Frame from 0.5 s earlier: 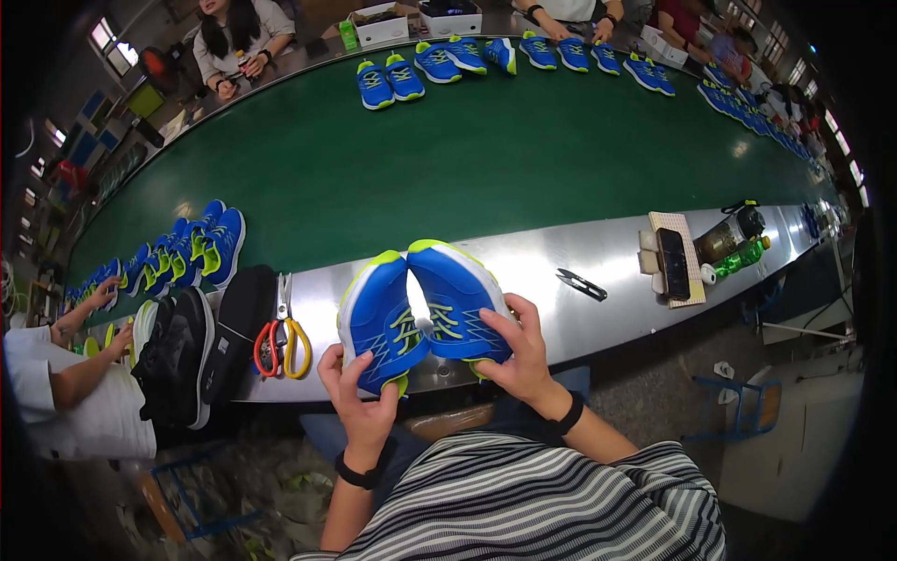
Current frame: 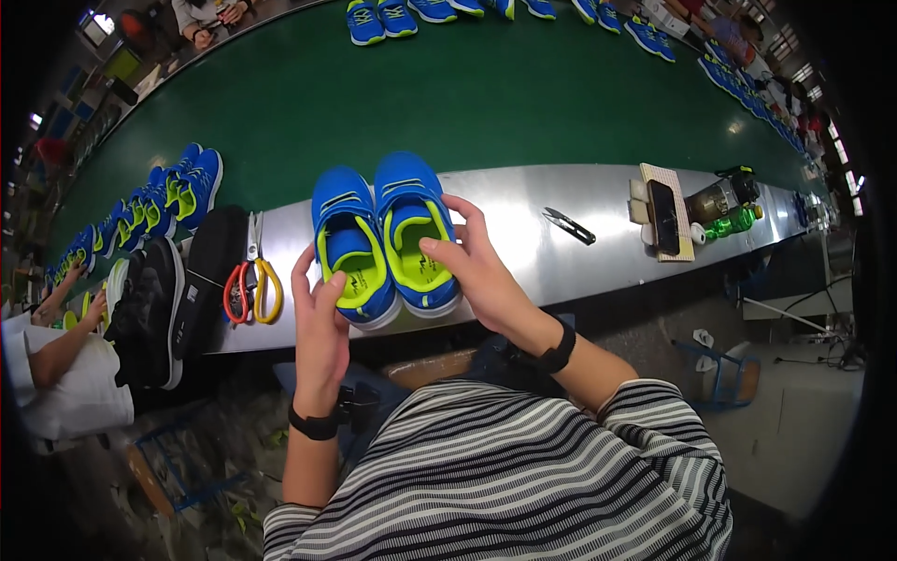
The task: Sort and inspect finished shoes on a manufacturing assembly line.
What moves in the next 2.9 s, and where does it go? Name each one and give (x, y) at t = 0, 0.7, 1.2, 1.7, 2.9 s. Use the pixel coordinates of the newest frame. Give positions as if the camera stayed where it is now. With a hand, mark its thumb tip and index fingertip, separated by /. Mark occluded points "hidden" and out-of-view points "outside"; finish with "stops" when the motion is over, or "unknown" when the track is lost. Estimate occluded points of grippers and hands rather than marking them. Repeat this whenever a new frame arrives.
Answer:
pair of blue and lime sneakers: (387, 241) (401, 258) (361, 223) (292, 18) (345, 16)
pair of blue and lime sneakers: (193, 184) (193, 184) (193, 184) (193, 184) (393, 275)
left hand: (338, 279)/(319, 248) (328, 292)/(330, 283) (341, 304)/(333, 294) (340, 305)/(333, 297) (368, 317)/(335, 286)
right hand: (425, 246)/(444, 204) (431, 301)/(403, 296) (360, 216)/(361, 197) (275, 7)/outside (434, 303)/(440, 254)

